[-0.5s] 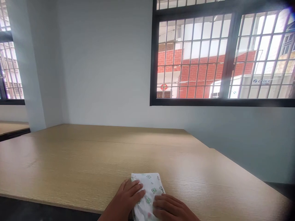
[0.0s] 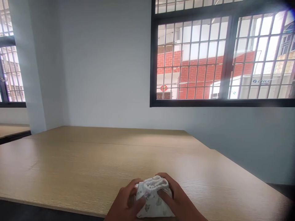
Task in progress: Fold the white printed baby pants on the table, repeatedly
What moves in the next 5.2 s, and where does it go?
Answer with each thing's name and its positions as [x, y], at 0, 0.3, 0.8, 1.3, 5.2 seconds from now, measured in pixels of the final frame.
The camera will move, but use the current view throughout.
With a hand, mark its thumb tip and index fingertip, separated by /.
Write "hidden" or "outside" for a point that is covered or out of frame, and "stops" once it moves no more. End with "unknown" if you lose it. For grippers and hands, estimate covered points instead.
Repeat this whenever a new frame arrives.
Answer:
left hand: [145, 199]/[143, 182] [143, 186]/[143, 176] [148, 210]/[153, 188] [127, 208]/[132, 200] unknown
right hand: [158, 190]/[155, 181] [159, 186]/[156, 175] [153, 216]/[147, 187] outside/[159, 200] unknown

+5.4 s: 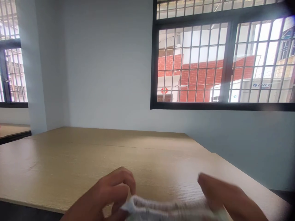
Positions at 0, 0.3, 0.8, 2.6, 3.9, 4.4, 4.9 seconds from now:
white printed baby pants: [171, 211] [149, 178] [150, 184] [158, 193] [146, 165] stops
left hand: [128, 184]/[123, 192] [137, 150]/[135, 150] [142, 166]/[142, 159] [116, 173]/[115, 176] [122, 161]/[123, 155] [142, 167]/[140, 159] unknown
right hand: [187, 194]/[189, 188] [161, 151]/[161, 144] [159, 165]/[157, 162] unknown

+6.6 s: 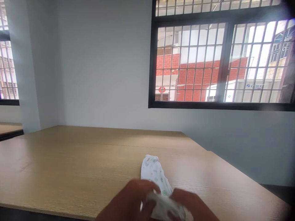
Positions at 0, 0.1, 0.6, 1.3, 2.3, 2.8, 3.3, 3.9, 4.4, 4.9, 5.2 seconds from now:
white printed baby pants: [157, 186] [159, 185] [155, 174] [152, 177] [156, 178] [157, 196] [158, 189] [154, 181] [159, 182] [148, 166] [148, 167]
left hand: [153, 195]/[159, 191] [152, 167]/[155, 162] [144, 160]/[147, 151] [150, 181]/[153, 168] [134, 191]/[137, 174] outside [149, 195]/[148, 192] [145, 170]/[147, 166] [157, 180]/[160, 173] [160, 177]/[157, 158] [157, 175]/[152, 154]
right hand: [166, 194]/[164, 192] [164, 174]/[162, 174] [158, 159]/[157, 156] [153, 183]/[150, 166] [171, 205]/[163, 177] unknown

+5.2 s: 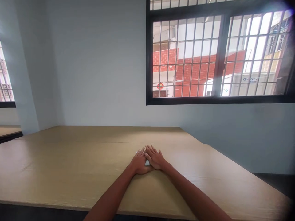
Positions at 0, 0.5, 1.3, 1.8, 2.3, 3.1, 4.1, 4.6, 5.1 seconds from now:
white printed baby pants: [147, 162] [146, 159] [147, 164] [148, 169] [148, 167] [147, 155] [150, 160] [155, 165] [170, 172]
left hand: [156, 169]/[151, 150] [146, 158]/[141, 150] [143, 160]/[145, 154] [145, 166]/[144, 159] [145, 163]/[144, 159] [140, 155]/[143, 154] [144, 159]/[150, 158] [148, 166]/[152, 165] unknown
right hand: [146, 155]/[145, 147] [147, 157]/[147, 148] [150, 161]/[149, 155] [150, 165]/[150, 159] [151, 164]/[149, 159] [147, 160]/[147, 153] [146, 159]/[146, 157] [150, 151]/[159, 162] unknown

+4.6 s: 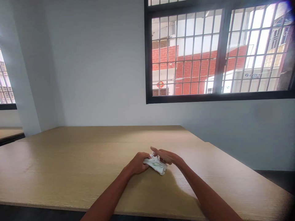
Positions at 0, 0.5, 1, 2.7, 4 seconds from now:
white printed baby pants: [156, 164] [171, 171] [198, 184] [147, 183] [144, 160]

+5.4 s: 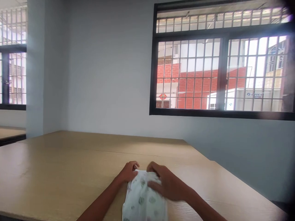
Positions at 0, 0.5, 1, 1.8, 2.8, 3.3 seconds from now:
white printed baby pants: [144, 198] [144, 189] [143, 186] [150, 211] [147, 196] [148, 196]
left hand: [136, 172]/[138, 169] [136, 170]/[142, 167] [143, 197]/[138, 176] outside [128, 212]/[137, 197] [141, 193]/[146, 180]
right hand: [152, 183]/[149, 175] [145, 167]/[142, 162] [146, 196]/[144, 178] unknown

